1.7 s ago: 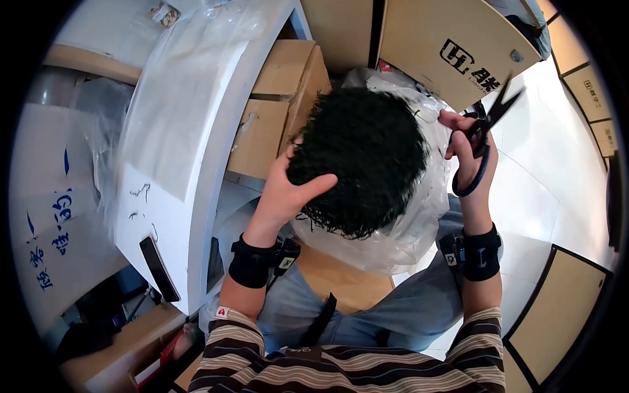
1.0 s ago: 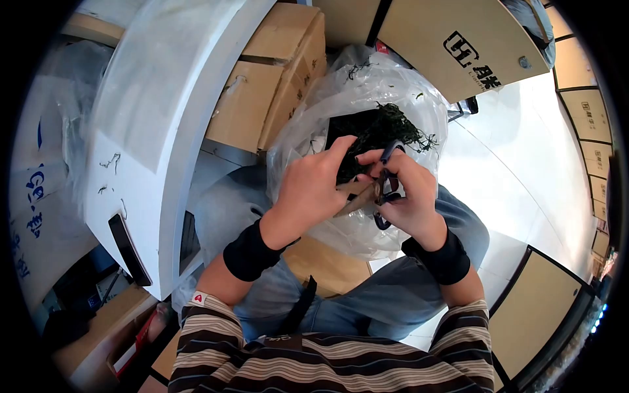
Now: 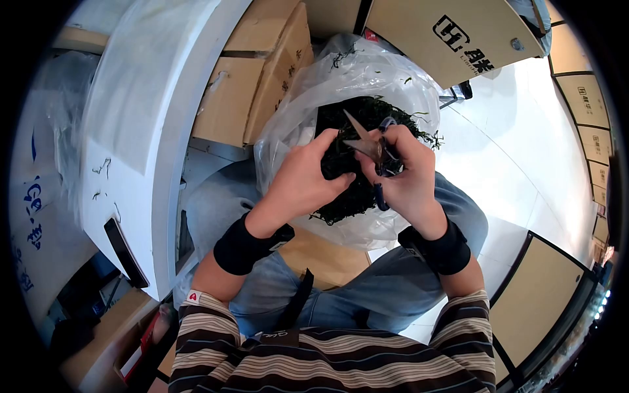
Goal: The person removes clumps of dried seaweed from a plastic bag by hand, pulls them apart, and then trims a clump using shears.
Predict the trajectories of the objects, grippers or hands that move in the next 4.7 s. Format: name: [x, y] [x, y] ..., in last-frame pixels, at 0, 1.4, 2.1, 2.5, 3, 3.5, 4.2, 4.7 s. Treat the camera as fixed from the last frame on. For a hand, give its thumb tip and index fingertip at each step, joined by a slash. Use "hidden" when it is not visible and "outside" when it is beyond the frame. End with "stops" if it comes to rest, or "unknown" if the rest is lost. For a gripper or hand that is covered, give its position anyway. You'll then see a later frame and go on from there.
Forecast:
round clump of dried seaweed: [359, 162] [346, 125] [354, 140] [347, 127] [343, 98] [349, 116] [295, 75] [309, 80]
dark blue-handled shears: [379, 154] [480, 105] [495, 107] [482, 109] [440, 104] [452, 100] [429, 138] [360, 152]
left hand: [354, 172]/[345, 133] [310, 137]/[303, 99] [316, 147]/[312, 109] [316, 130]/[307, 99] [315, 116]/[310, 97] [224, 113]/[286, 96] [290, 104]/[273, 78] [310, 112]/[294, 88]
right hand: [370, 157]/[379, 143] [460, 95]/[461, 104] [468, 98]/[469, 104] [455, 102]/[464, 113] [430, 99]/[420, 109] [439, 109]/[423, 88] [401, 127]/[414, 126] [358, 158]/[364, 139]

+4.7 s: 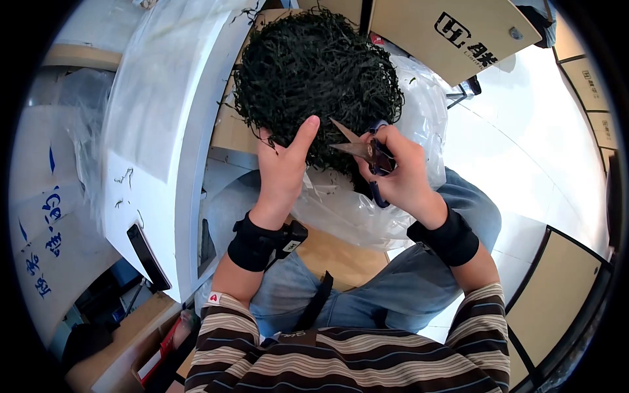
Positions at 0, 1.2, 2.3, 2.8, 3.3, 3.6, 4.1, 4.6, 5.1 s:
round clump of dried seaweed: [316, 88] [288, 74] [307, 84] [303, 82] [285, 74] [299, 76] [303, 75] [296, 74] [315, 78]
dark blue-handled shears: [369, 153] [427, 117] [414, 148] [415, 144] [447, 103] [466, 99] [460, 106] [454, 97] [460, 101]
left hand: [319, 119]/[303, 97] [283, 113]/[264, 93] [299, 115]/[281, 96] [297, 114]/[280, 94] [259, 105]/[267, 89] [274, 107]/[280, 91] [280, 112]/[272, 92] [267, 111]/[275, 90] [302, 120]/[283, 97]
right hand: [368, 159]/[371, 141] [400, 138]/[414, 136] [388, 147]/[399, 139] [389, 146]/[396, 134] [432, 113]/[442, 117] [436, 103]/[446, 103] [428, 109]/[440, 109] [452, 100]/[465, 107] [428, 103]/[442, 103]

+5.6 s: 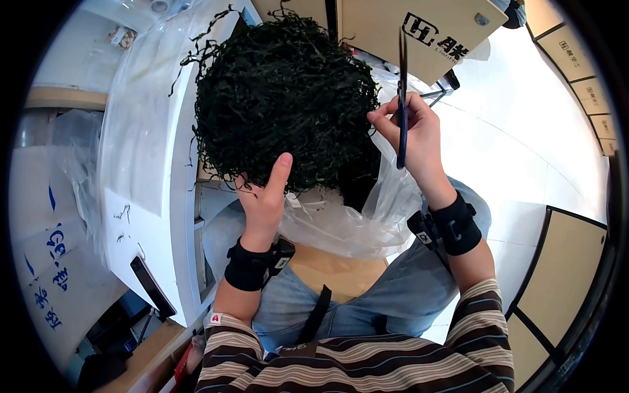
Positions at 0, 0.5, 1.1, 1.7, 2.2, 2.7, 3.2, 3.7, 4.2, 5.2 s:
round clump of dried seaweed: [285, 104] [287, 105] [263, 105] [310, 123] [291, 119] [349, 178] [334, 158] [333, 141] [321, 146] [326, 140]
dark blue-handled shears: [402, 98] [402, 99] [415, 105] [413, 100] [410, 100] [413, 101] [430, 94] [442, 93] [425, 95] [410, 103]
left hand: [290, 154]/[278, 141] [297, 160]/[284, 146] [237, 142]/[243, 123] [277, 151]/[279, 131] [275, 148]/[268, 126] [329, 206]/[340, 211] [286, 172]/[243, 145] [251, 150]/[276, 126] [304, 170]/[272, 123] [297, 177]/[274, 125]
right hand: [379, 112]/[393, 110] [376, 114]/[388, 112] [410, 115]/[424, 118] [386, 114]/[401, 117] [400, 99]/[393, 107] [423, 89]/[405, 114] [403, 132]/[406, 100] [402, 122]/[418, 93] [387, 126]/[404, 100] [379, 127]/[386, 105]

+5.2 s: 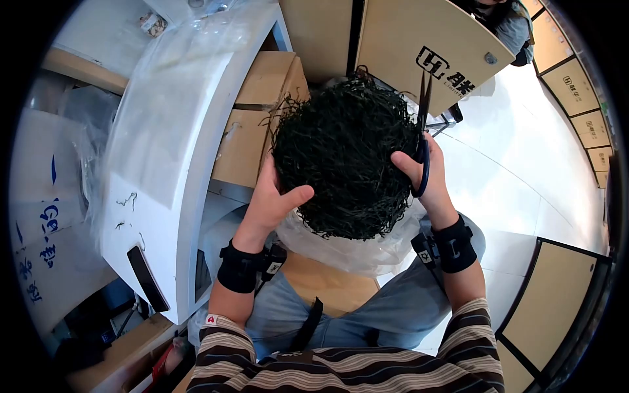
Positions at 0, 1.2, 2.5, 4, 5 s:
round clump of dried seaweed: [346, 157] [350, 161] [362, 184] [358, 174] [359, 199]
dark blue-handled shears: [422, 133] [464, 160] [424, 184] [451, 134] [398, 161]
left hand: [318, 187]/[299, 137] [312, 203]/[321, 160] [349, 214]/[343, 184] [333, 206]/[334, 172] [333, 224]/[354, 189]
right hand: [394, 152]/[400, 133] [443, 165]/[445, 158] [395, 190]/[409, 180] [442, 139]/[447, 139] [382, 187]/[389, 179]

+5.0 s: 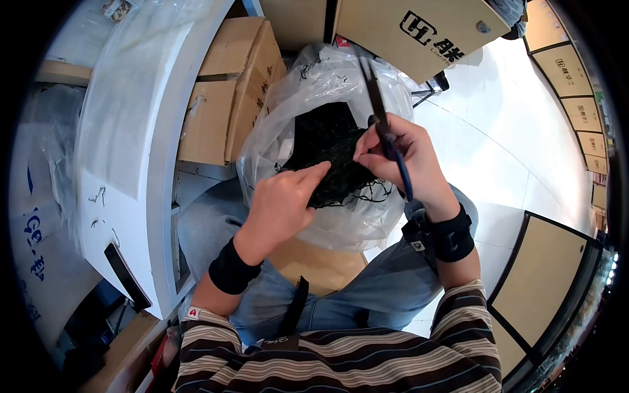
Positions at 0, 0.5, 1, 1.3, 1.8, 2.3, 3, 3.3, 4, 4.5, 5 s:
round clump of dried seaweed: [339, 172] [341, 156] [335, 162] [323, 147] [313, 143] [318, 149] [316, 191] [319, 193] [309, 189] [277, 155] [280, 145]
dark blue-handled shears: [383, 128] [454, 93] [443, 99] [468, 95] [400, 103] [395, 112] [366, 138] [364, 140] [364, 160] [378, 126] [419, 161]
left hand: [311, 201]/[333, 161] [312, 189]/[320, 151] [301, 184]/[335, 154] [310, 189]/[305, 158] [291, 155]/[290, 130] [291, 163]/[300, 132] [328, 216]/[346, 160] [317, 213]/[336, 174] [333, 215]/[350, 161] [283, 201]/[277, 155] [271, 147]/[240, 110]
right hand: [365, 157]/[373, 148] [429, 103]/[429, 102] [422, 102]/[426, 106] [453, 88]/[445, 95] [369, 118]/[388, 116] [373, 122]/[381, 125] [348, 170]/[341, 150] [345, 182]/[333, 147] [337, 176]/[344, 137] [363, 155]/[376, 134] [460, 191]/[419, 192]

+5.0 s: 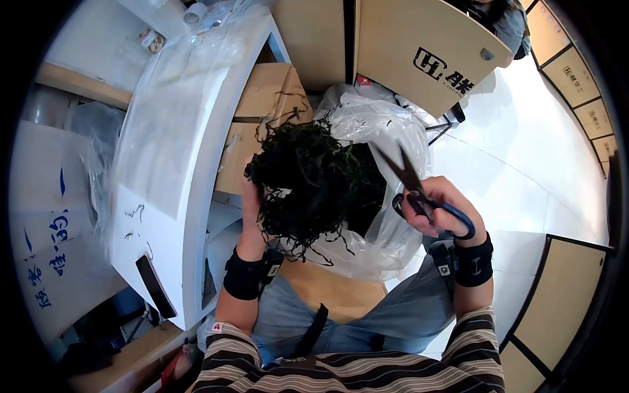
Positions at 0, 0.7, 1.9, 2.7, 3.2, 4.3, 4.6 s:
round clump of dried seaweed: [307, 182] [311, 188] [309, 186] [309, 193] [314, 200] [292, 196] [292, 202]
dark blue-handled shears: [418, 194] [402, 203] [406, 199] [410, 208] [406, 207] [439, 179] [414, 175]
left hand: [299, 183]/[272, 150] [292, 184]/[272, 154] [285, 178]/[273, 158] [269, 163]/[295, 151] [292, 168]/[313, 162] [291, 225]/[294, 188] [300, 225]/[302, 188]
right hand: [449, 216]/[421, 220] [406, 223]/[411, 224] [408, 215]/[415, 222] [424, 233]/[417, 222] [410, 228]/[421, 218] [448, 211]/[430, 195] [412, 189]/[428, 169]

